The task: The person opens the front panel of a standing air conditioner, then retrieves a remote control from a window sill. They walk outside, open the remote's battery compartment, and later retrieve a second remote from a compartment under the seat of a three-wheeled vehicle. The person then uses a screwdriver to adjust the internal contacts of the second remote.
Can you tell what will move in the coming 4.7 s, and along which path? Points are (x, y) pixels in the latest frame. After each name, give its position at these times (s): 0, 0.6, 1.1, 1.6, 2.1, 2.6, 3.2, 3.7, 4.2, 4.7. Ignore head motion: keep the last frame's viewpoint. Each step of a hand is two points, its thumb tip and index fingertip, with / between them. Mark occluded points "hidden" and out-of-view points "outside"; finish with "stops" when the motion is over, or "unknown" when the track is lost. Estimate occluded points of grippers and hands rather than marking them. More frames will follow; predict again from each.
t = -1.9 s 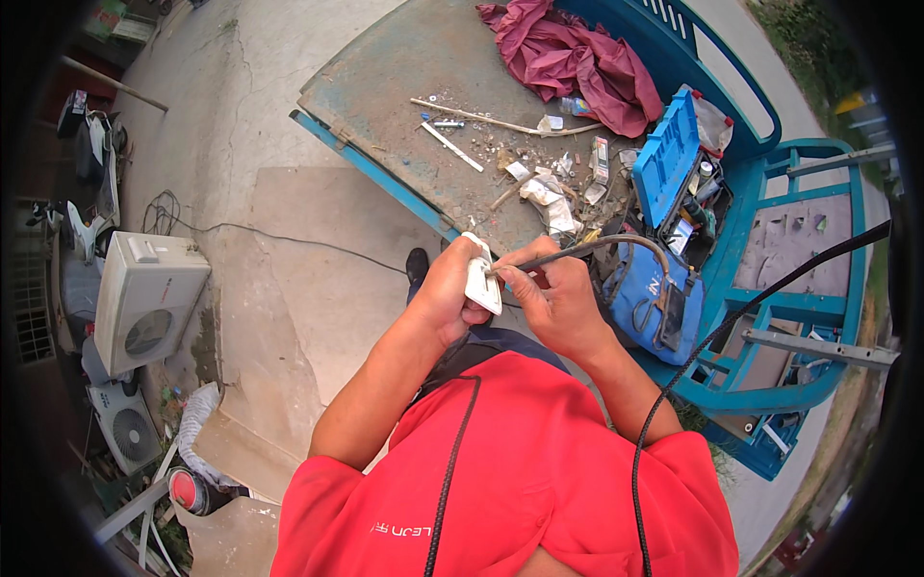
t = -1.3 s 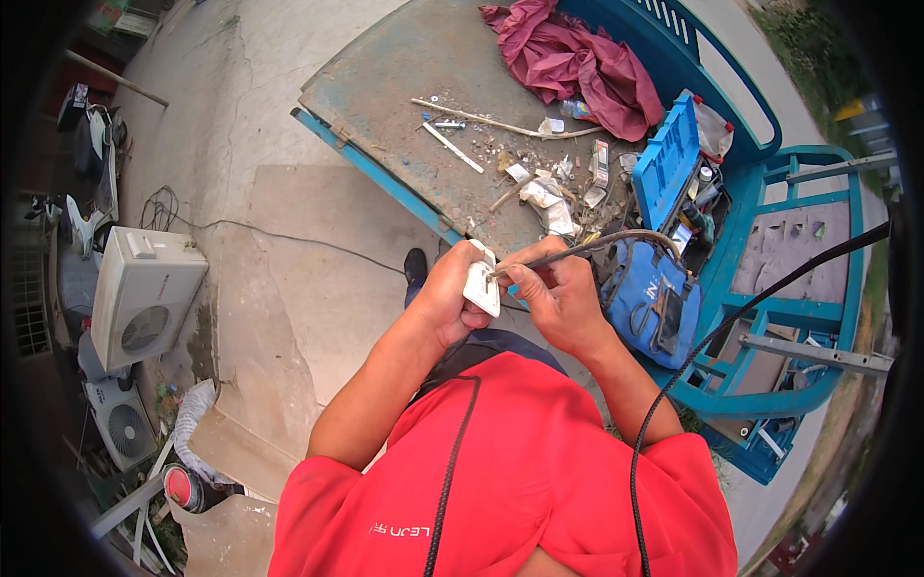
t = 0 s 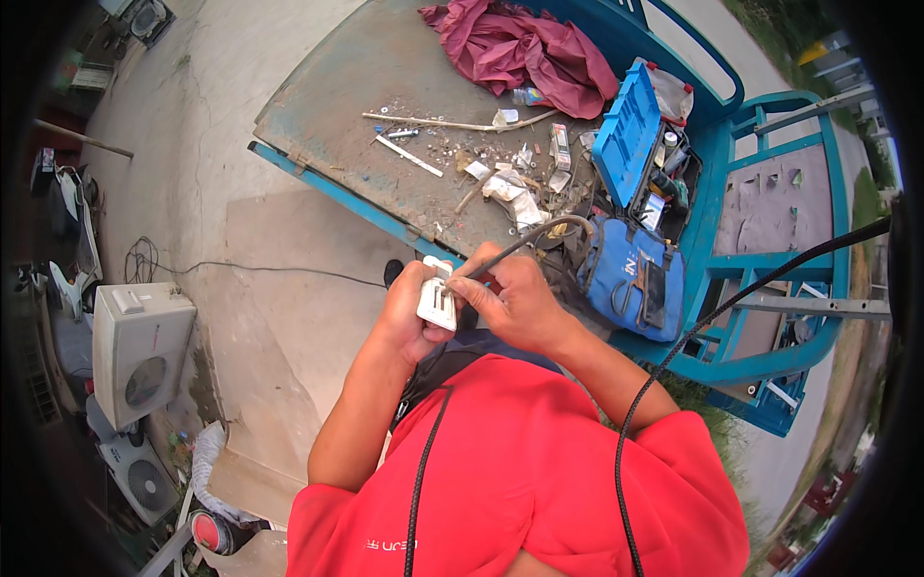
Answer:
white remote control: (437, 294) (444, 294) (446, 281) (453, 278) (438, 275) (446, 280) (451, 283) (434, 275) (439, 272) (442, 273)
bent gray metal rod: (531, 235) (556, 225) (572, 225) (590, 234) (594, 274) (575, 348) (566, 281) (593, 294) (589, 283) (588, 281)
left hand: (438, 269)/(453, 276) (429, 262)/(453, 260) (439, 256)/(468, 252) (428, 253)/(451, 222) (411, 260)/(447, 215) (428, 281)/(451, 222) (435, 282)/(457, 227) (404, 264)/(437, 214) (411, 244)/(444, 227) (419, 246)/(452, 232)
right hand: (460, 286)/(465, 284) (488, 268)/(488, 269) (495, 264)/(497, 260) (517, 251)/(514, 250) (510, 296)/(511, 287) (480, 345)/(491, 337) (487, 346)/(489, 338) (503, 328)/(506, 324) (511, 317)/(510, 309) (507, 322)/(510, 307)

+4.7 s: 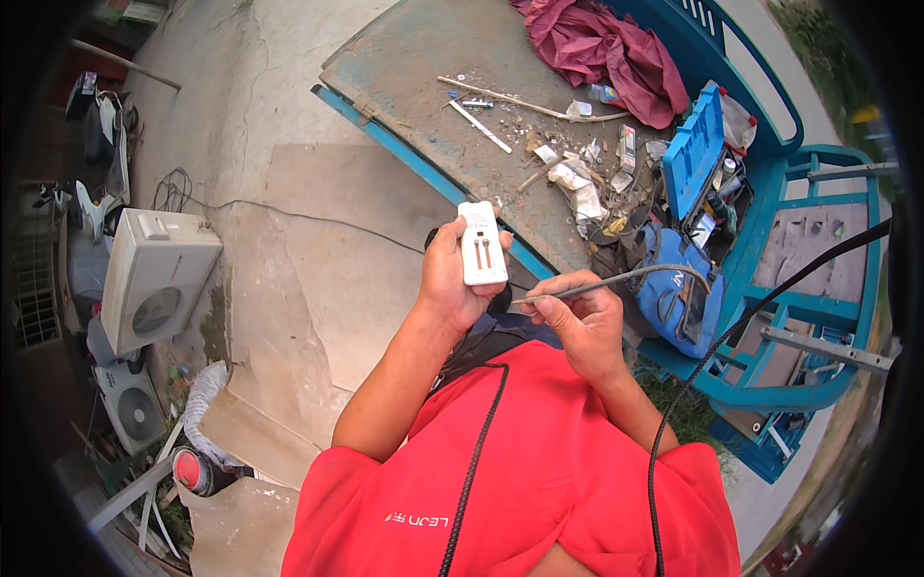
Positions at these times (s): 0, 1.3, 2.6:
bent gray metal rod: (625, 276) (594, 256) (568, 239)
right hand: (540, 302)/(545, 289) (505, 293)/(510, 285) (491, 291)/(496, 285)

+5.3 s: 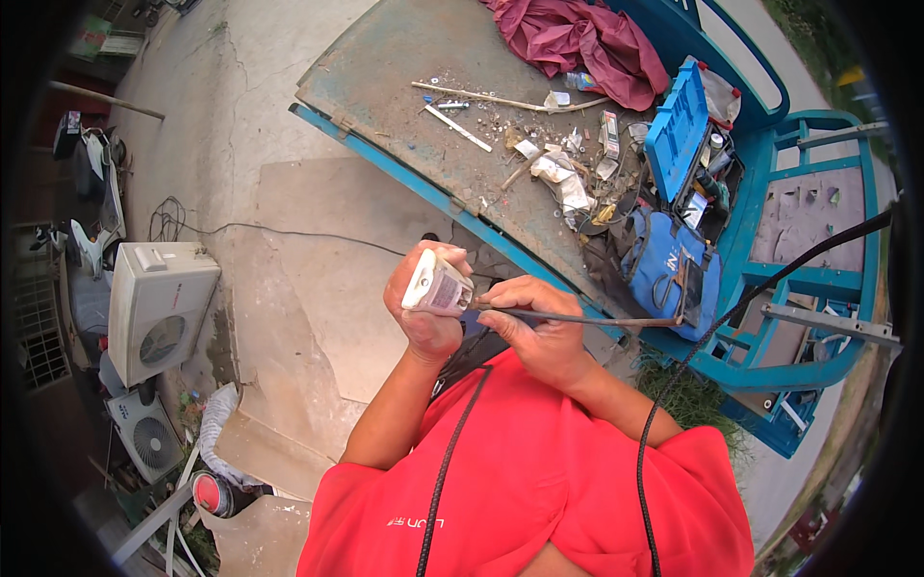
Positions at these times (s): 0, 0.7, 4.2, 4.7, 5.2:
white remote control: (439, 287) (449, 284) (496, 258) stops
bent gray metal rod: (577, 319) (574, 342) (614, 256) stops
left hand: (401, 323)/(454, 250) (419, 323)/(462, 252) (474, 231)/(500, 238) stops
right hand: (484, 319)/(494, 306) (477, 318)/(494, 308) (523, 266)/(519, 259) stops

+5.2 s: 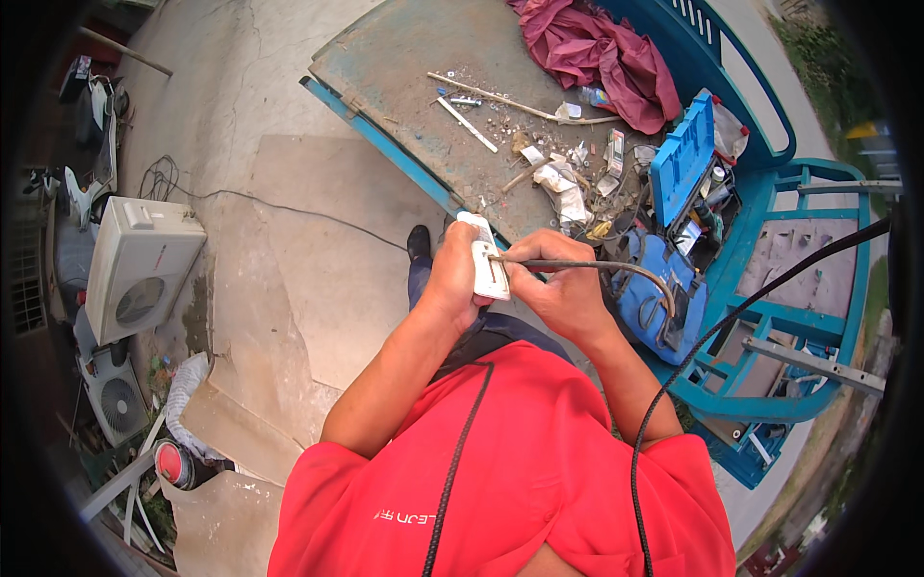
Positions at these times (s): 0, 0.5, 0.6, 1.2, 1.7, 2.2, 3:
white remote control: (487, 258) (490, 260) (489, 257) (494, 263) (481, 249) (456, 229) (457, 231)
bent gray metal rod: (599, 264) (601, 268) (603, 265) (615, 251) hidden hidden hidden
left hand: (468, 226)/(488, 237) (474, 226)/(495, 237) (476, 226)/(495, 236) (484, 231)/(502, 240) (488, 235)/(488, 230) (444, 209)/(479, 183) (430, 210)/(459, 199)
right hand: (515, 267)/(512, 263) (514, 276)/(512, 271) (519, 270)/(519, 265) (547, 244)/(548, 242) (565, 206)/(578, 200) (491, 262)/(501, 252) (495, 276)/(502, 270)

